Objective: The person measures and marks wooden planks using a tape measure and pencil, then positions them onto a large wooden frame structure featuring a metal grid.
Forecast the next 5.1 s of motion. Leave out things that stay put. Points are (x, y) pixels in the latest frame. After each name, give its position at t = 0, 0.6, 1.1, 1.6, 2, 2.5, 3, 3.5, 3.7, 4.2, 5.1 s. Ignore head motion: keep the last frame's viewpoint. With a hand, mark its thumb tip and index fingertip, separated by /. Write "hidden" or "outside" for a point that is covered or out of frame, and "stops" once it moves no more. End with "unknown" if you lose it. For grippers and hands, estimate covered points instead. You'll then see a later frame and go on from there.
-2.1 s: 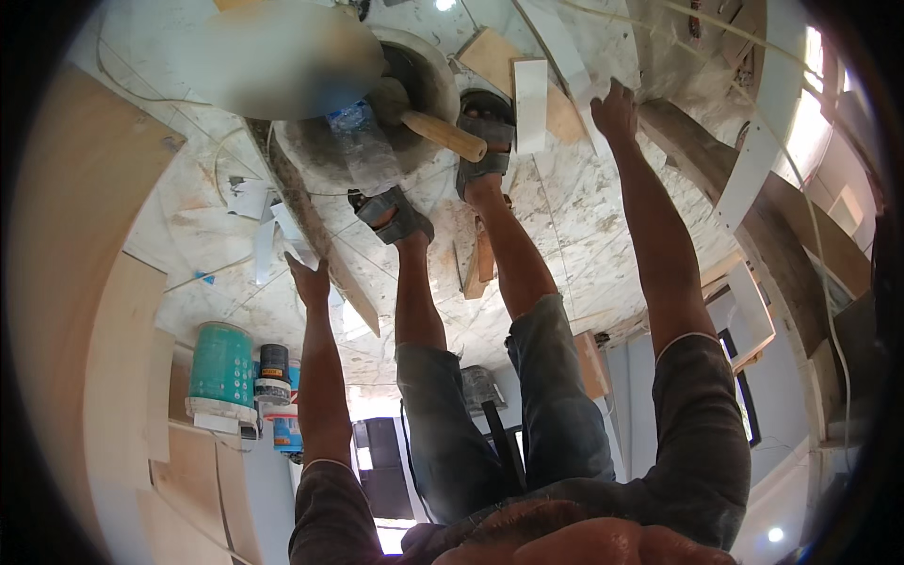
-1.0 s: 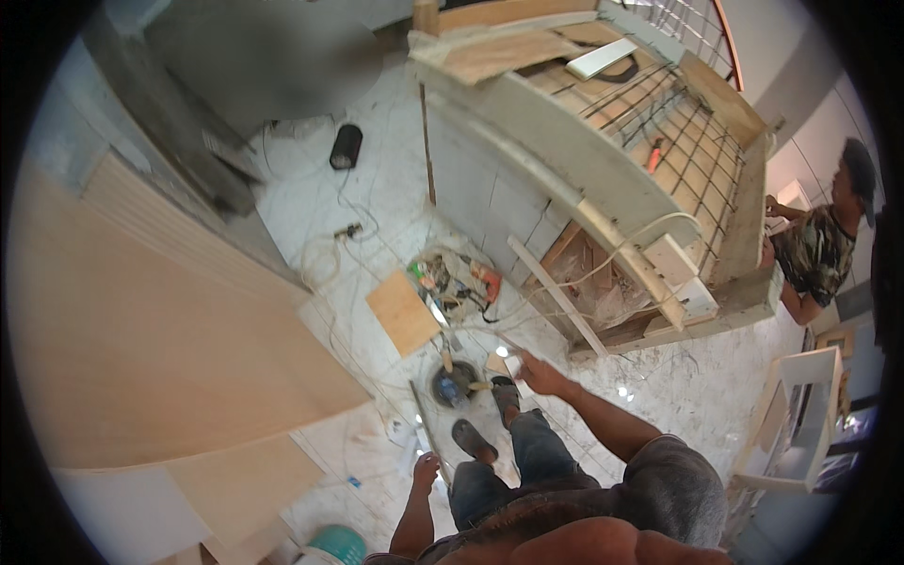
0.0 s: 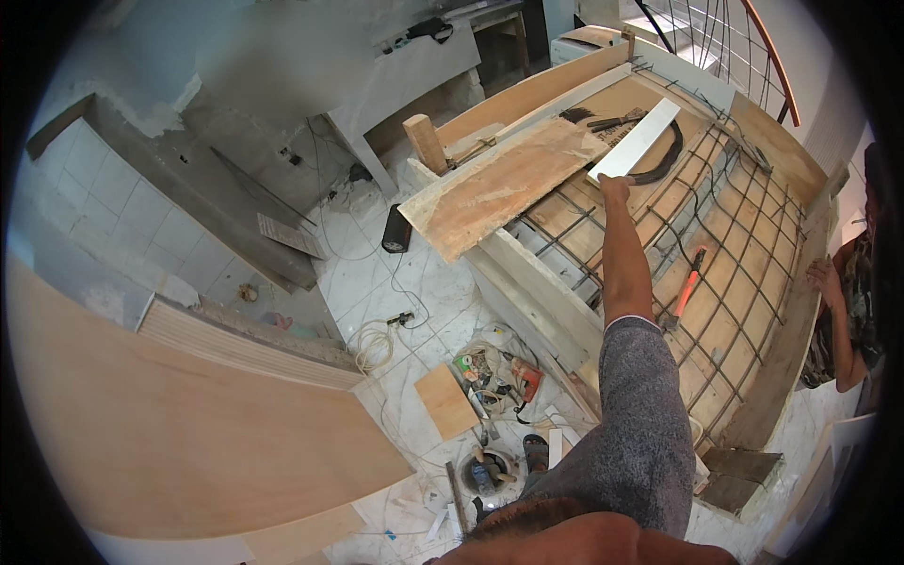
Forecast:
long white laminated plank: (636, 140) (654, 125) (512, 465) (349, 525) (421, 540) (485, 551) (488, 520) (500, 512) (497, 513) (482, 523) (502, 510)
short bare plywood plank: (557, 450) (557, 450) (557, 450) (557, 450) (557, 450) (557, 450) (557, 450) (556, 468) (558, 472) (537, 475) (546, 476)
left hand: (432, 542)/(432, 541) (438, 513)/(436, 507) (421, 497)/(429, 484) (387, 549)/(348, 523) (429, 564)/(404, 536) outside/(472, 547) (480, 535)/(479, 515) (488, 522)/(495, 508) (485, 520)/(490, 513) (491, 512)/(488, 510) (497, 517)/(498, 506)
right hand: (600, 175)/(628, 183) (638, 156)/(637, 156) (487, 505)/(512, 466) outside/(406, 561) outside/(491, 555) (581, 523)/(584, 515) (573, 463)/(577, 446) (566, 489)/(565, 476) (556, 494)/(557, 483) (523, 498)/(525, 499) (543, 495)/(541, 496)

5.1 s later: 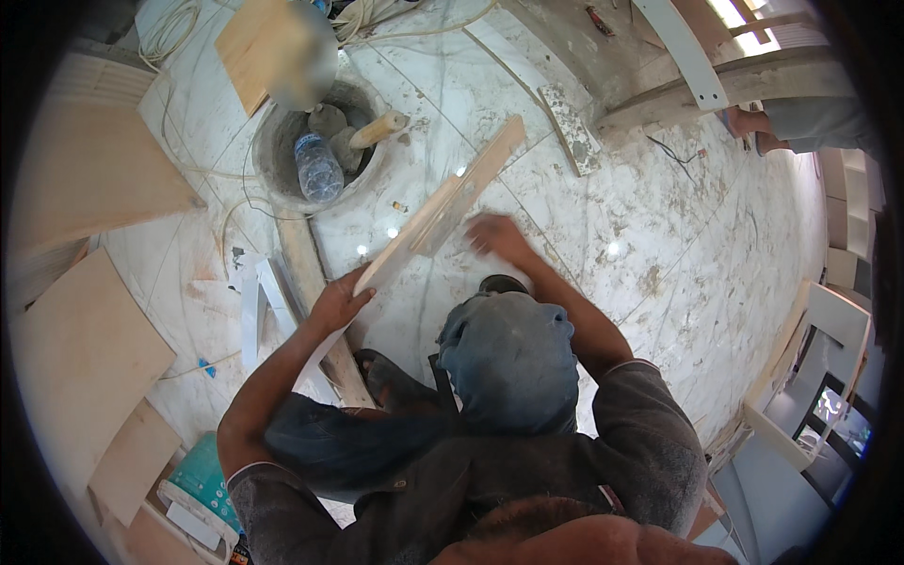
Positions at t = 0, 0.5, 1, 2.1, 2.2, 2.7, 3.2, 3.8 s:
long white laminated plank: (379, 268) (394, 280) (402, 275) (409, 282) (409, 278) (411, 284) (380, 282) (393, 295)
short bare plywood plank: (473, 184) (503, 211) (503, 211) (503, 211) (503, 211) (503, 211) (503, 211) (563, 183)
short white plank with cement-stained back: (571, 130) (578, 125) (561, 178) (567, 162) (568, 149) (576, 178) (594, 208) hidden
left hand: (372, 292)/(370, 262) (398, 316)/(403, 267) (399, 310)/(404, 265) (407, 318)/(406, 263) (406, 315)/(404, 257) (406, 317)/(398, 253) (387, 304)/(376, 246) (396, 325)/(394, 260)
right hand: (475, 226)/(469, 231) (578, 152)/(583, 135) (561, 192)/(557, 175) (561, 187)/(540, 155) (565, 181)/(539, 140) (564, 195)/(551, 174) (522, 218)/(556, 201) (576, 177)/(579, 171)

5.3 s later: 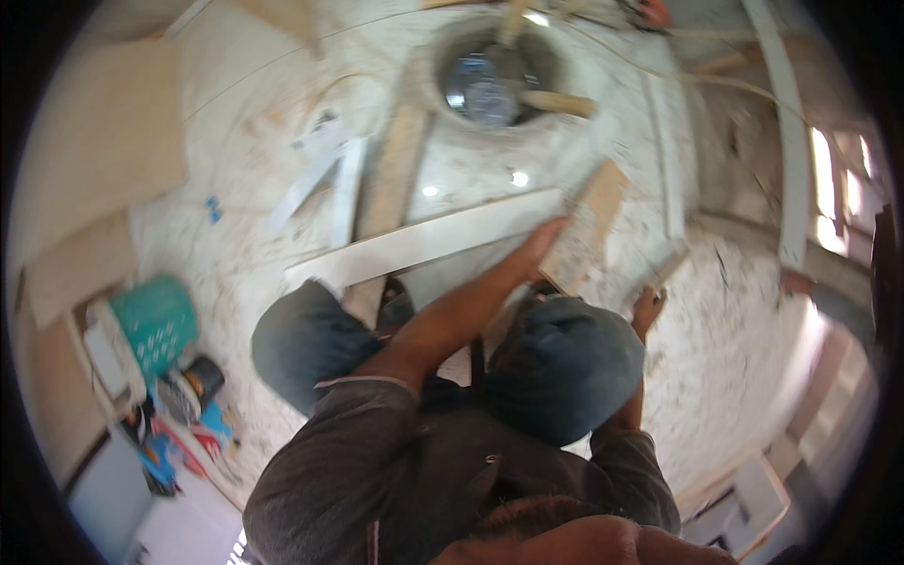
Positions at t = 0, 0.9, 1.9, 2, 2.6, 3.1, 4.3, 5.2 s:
short bare plywood plank: (585, 226) (649, 221) (649, 226) (648, 226) (669, 197) (649, 199) (650, 209) (663, 202)
short white plank with cement-stained back: (664, 268) (683, 215) (644, 230) (645, 225) (559, 203) (619, 188) (651, 227) (658, 226)
left hand: (569, 219)/(593, 232) (582, 184)/(604, 205) (580, 196)/(601, 214) (578, 196)/(601, 214) (567, 186)/(590, 193) (562, 190)/(586, 196) (563, 194)/(585, 199) (597, 179)/(589, 170)
right hand: (645, 287)/(656, 287) (659, 273)/(681, 250) (631, 267)/(647, 251) (634, 264)/(648, 250) (574, 248)/(586, 216) (614, 248)/(631, 218) (628, 271)/(642, 251) (642, 255)/(662, 240)

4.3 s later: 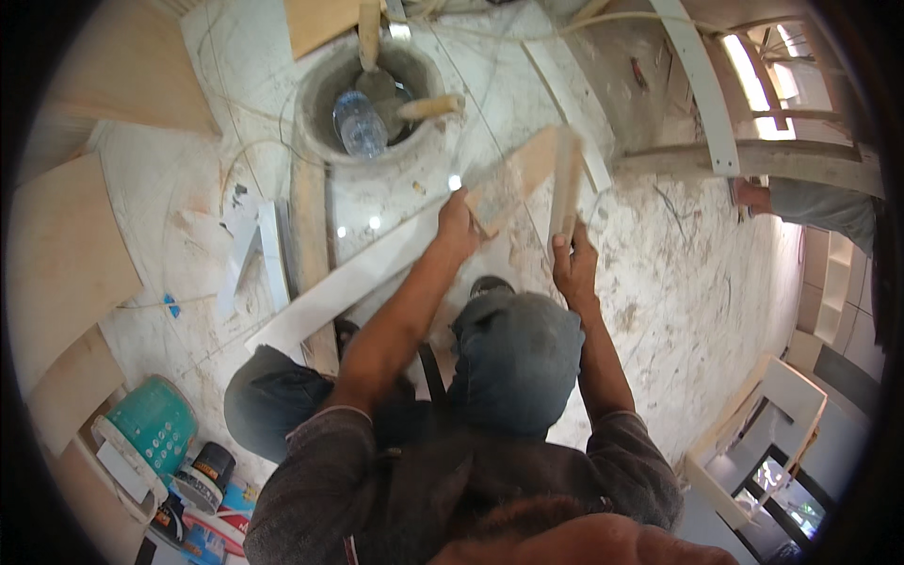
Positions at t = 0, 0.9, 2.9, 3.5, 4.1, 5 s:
short bare plywood plank: (513, 181) (506, 170) (483, 160) stops
short white plank with cement-stained back: (565, 189) (578, 185) (533, 213) (609, 211) (589, 191) (589, 177)
left hand: (468, 191)/(492, 188) (486, 167)/(479, 161) (482, 165)/(468, 147) (476, 168)/(473, 160) (480, 165)/(477, 162) (481, 173)/(479, 167)
right hand: (552, 240)/(563, 216) (567, 219)/(584, 197) (535, 255)/(551, 228) (550, 242)/(569, 217) (552, 246)/(570, 219) (558, 231)/(574, 214)

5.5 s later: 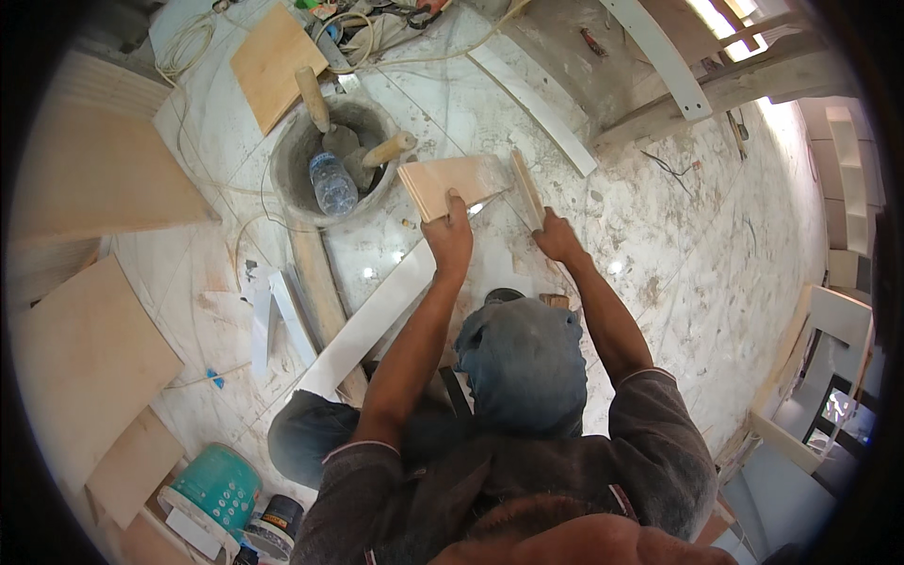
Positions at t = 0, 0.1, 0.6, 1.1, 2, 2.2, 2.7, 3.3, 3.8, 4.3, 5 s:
long white laminated plank: (384, 304) (384, 304) (384, 304) (384, 304) (384, 304) (384, 304) (384, 304) (381, 326) (310, 377) (266, 530) hidden
short bare plywood plank: (455, 184) (446, 187) (453, 184) (460, 182) (461, 208) (504, 136) (545, 106) (533, 120) (627, 217) (757, 401) hidden
short white plank with cement-stained back: (527, 191) (542, 156) (523, 193) (572, 187) (501, 230) (528, 157) (537, 107) (527, 136) (613, 234) (732, 426) (869, 217)
narrow white board strip: (537, 107) (537, 107) (537, 107) (537, 107) (537, 107) (537, 107) (537, 107) (523, 133) (623, 240) (782, 477) hidden
left hand: (451, 192)/(449, 186) (449, 194)/(447, 188) (454, 196)/(453, 190) (436, 188)/(435, 178) (461, 209)/(478, 215) (463, 208)/(466, 202) (320, 353)/(312, 332) (369, 343)/(354, 326) (279, 394)/(271, 384) outside/(229, 535) unknown
right hand: (533, 228)/(541, 204) (540, 210)/(552, 187) (536, 231)/(543, 212) (565, 219)/(581, 203) (523, 263)/(529, 219) (540, 195)/(551, 154) (549, 120)/(564, 97) (543, 160)/(557, 131) (637, 278)/(657, 239) (735, 481)/(772, 431) unknown

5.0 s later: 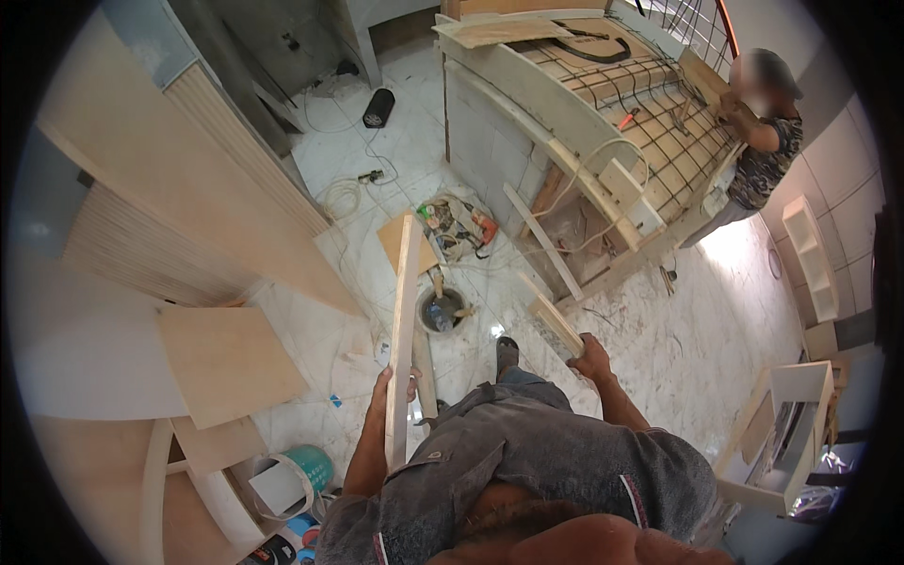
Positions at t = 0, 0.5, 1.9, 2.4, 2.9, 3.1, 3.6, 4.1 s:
long white laminated plank: (401, 346) (444, 299) (539, 50) (600, 55) (603, 70) stops
short bare plywood plank: (559, 325) (560, 224) (662, 132) (658, 137) stops
short white plank with cement-stained back: (549, 326) (546, 239) (651, 135) (649, 139) stops
narrow white board strip: (557, 325) (557, 222) (656, 134) (656, 130) (656, 126) (656, 123) (656, 123) (655, 130)
left hand: (385, 366)/(415, 366) (440, 330)/(455, 323) (550, 46)/(540, 51) (615, 44)/(609, 50) (616, 59)/(610, 65) (613, 61)/(603, 58) (594, 59)/(591, 56) (589, 64)/(588, 61)
right hand: (569, 362)/(582, 337) (566, 273)/(575, 248) (650, 142)/(660, 143) (652, 146)/(659, 147) (652, 147)/(662, 146) (651, 144)/(660, 143) (652, 142)/(660, 142) (650, 148)/(662, 151)

